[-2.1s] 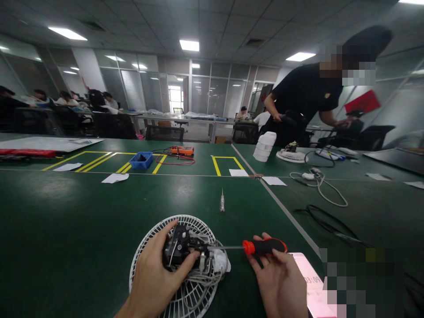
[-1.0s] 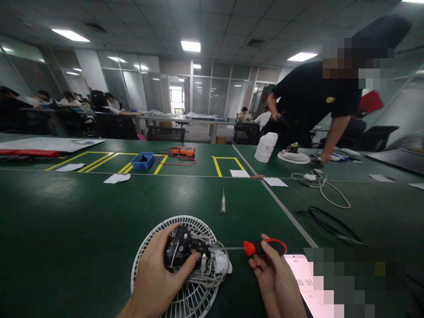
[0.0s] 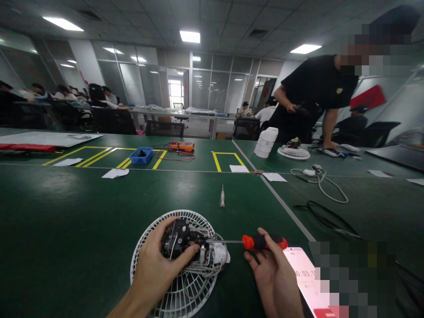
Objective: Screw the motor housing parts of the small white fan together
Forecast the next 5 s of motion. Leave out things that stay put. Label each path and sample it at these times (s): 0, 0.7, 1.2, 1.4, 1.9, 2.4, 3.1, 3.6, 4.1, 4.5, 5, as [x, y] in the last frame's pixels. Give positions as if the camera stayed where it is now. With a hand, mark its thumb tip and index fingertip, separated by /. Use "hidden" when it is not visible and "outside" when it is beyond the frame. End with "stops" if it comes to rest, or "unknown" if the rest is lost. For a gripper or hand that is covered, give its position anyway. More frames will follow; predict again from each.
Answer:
right hand: [265, 233]/[263, 228] [262, 231]/[267, 224] [258, 232]/[263, 235] [258, 232]/[263, 239] [257, 232]/[264, 243] [259, 230]/[261, 240] [256, 233]/[259, 244] [256, 234]/[258, 245] [252, 233]/[259, 247] [254, 230]/[257, 240] [251, 229]/[255, 233]

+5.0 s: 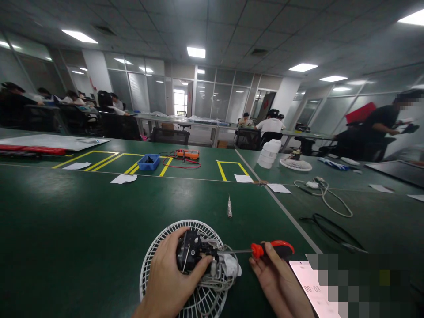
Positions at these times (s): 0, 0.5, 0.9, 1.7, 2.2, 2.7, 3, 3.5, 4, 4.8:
red and black screwdriver: [264, 250] [262, 248] [264, 247] [269, 257] [266, 256] [267, 253] [265, 256] [263, 254] [265, 255] [266, 257]
right hand: [264, 241]/[266, 245] [263, 240]/[262, 243] [265, 241]/[261, 234] [270, 246]/[271, 241] [268, 248]/[269, 242] [271, 249]/[270, 240] [268, 246]/[266, 240] [267, 252]/[269, 243] [272, 252]/[270, 240] [269, 249]/[268, 240]

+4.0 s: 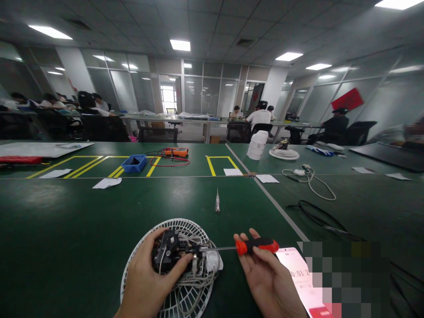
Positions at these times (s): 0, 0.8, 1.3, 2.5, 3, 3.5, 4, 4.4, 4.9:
right hand: [254, 243]/[254, 231] [251, 240]/[253, 231] [255, 234]/[254, 229] stops

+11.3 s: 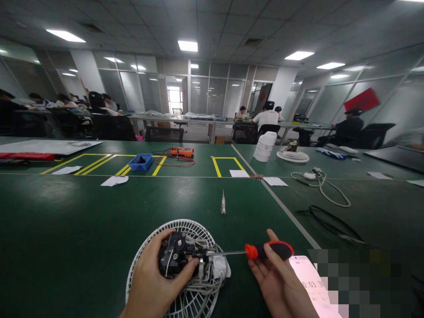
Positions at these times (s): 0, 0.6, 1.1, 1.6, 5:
red and black screwdriver: [259, 252] [258, 251] [260, 254] [264, 260] [249, 264]
right hand: [264, 239]/[268, 231] [264, 251]/[264, 235] [260, 243]/[260, 246] [269, 239]/[269, 250] [245, 253]/[244, 230]

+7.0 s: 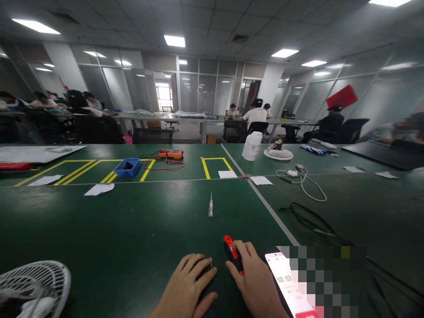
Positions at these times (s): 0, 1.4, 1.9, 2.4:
small white fan with black motor assembly: [32, 292] [32, 292] [76, 277] [107, 266]
red and black screwdriver: [234, 256] [228, 247] stops
left hand: [215, 293]/[220, 270] [136, 309]/[147, 282] unknown
right hand: [234, 259]/[229, 245] [221, 267]/[212, 258] [219, 265]/[210, 259] [219, 264]/[213, 267]

